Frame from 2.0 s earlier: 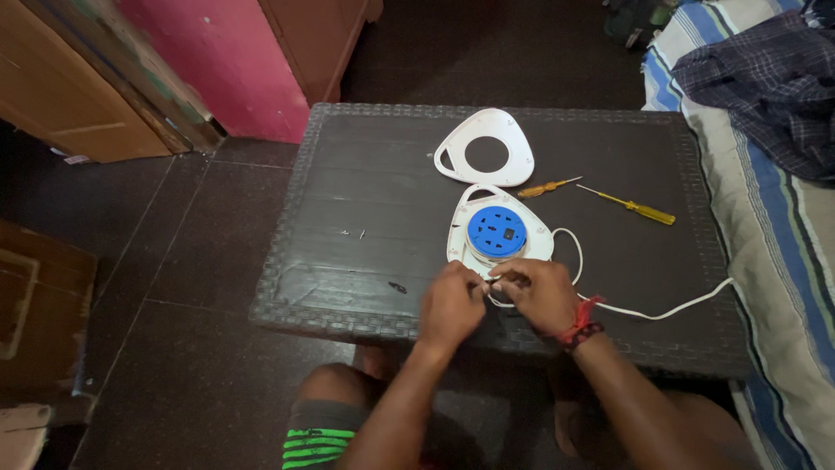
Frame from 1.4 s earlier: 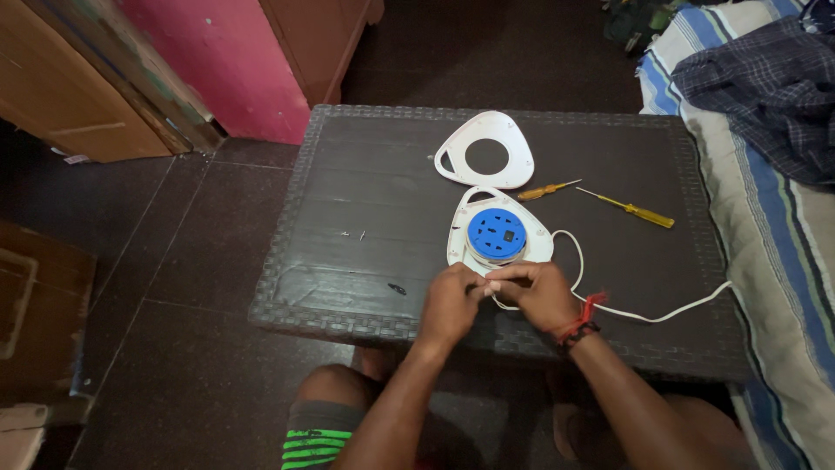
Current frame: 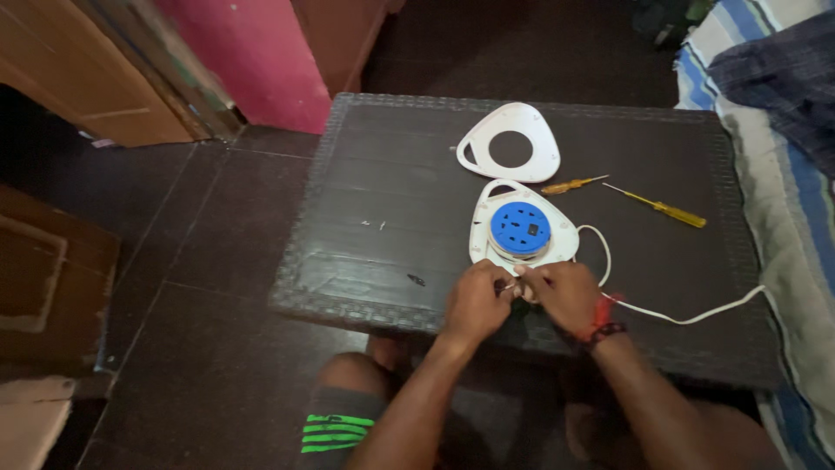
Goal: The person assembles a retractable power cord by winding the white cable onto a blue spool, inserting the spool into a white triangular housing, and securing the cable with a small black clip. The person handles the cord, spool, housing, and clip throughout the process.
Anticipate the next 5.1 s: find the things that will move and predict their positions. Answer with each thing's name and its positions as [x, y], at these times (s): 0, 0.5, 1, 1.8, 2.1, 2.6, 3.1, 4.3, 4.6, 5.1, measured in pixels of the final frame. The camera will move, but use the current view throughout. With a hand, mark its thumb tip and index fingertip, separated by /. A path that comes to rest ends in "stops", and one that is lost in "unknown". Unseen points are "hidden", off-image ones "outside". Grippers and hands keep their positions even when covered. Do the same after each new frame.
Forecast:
white power cable: [604, 283] [591, 285] [585, 284] [585, 279] [602, 276] [656, 251] stops
roll of black electrical tape: hidden hidden hidden hidden hidden outside outside [594, 278] [563, 239] [584, 249]
left hand: [514, 289]/[510, 284] [509, 285]/[502, 280] [501, 280]/[496, 276] [487, 272]/[489, 264] [503, 267]/[497, 263] [696, 296]/[709, 239] outside [566, 286]/[565, 238] [552, 263]/[540, 221] [561, 259]/[557, 231]
right hand: [519, 272]/[528, 284] [519, 277]/[516, 272] [515, 274]/[514, 270] [516, 275]/[508, 262] [525, 271]/[518, 254] outside outside [574, 294]/[565, 273] [561, 257]/[550, 253] [580, 260]/[556, 264]

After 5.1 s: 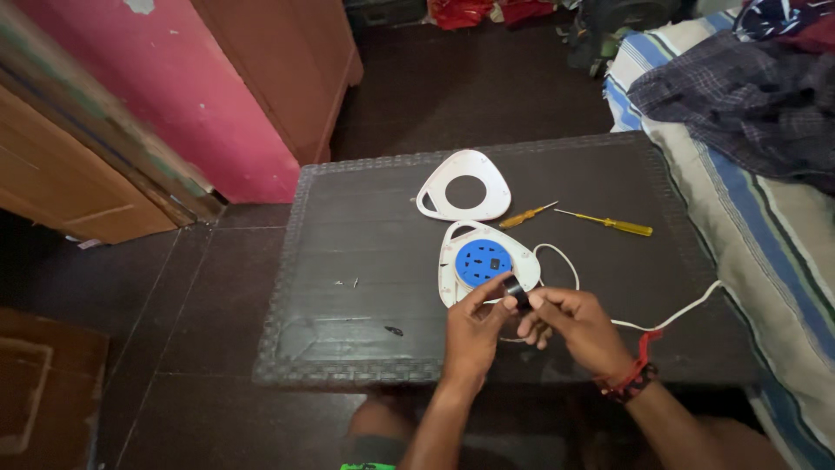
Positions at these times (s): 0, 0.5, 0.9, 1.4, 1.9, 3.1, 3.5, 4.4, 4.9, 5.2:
left hand: [516, 300]/[510, 273] [524, 306]/[521, 273] [524, 314]/[516, 272] [516, 311]/[510, 274] [510, 304]/[516, 302] [515, 307]/[523, 305] [516, 309]/[521, 301] stops
right hand: [538, 298]/[519, 305] [541, 312]/[522, 307] [531, 319]/[520, 313] [524, 320]/[521, 312] [524, 323]/[516, 305] [529, 319]/[524, 271] [535, 306]/[529, 266] [526, 324]/[511, 283] [530, 308]/[525, 277] [522, 320]/[516, 275]

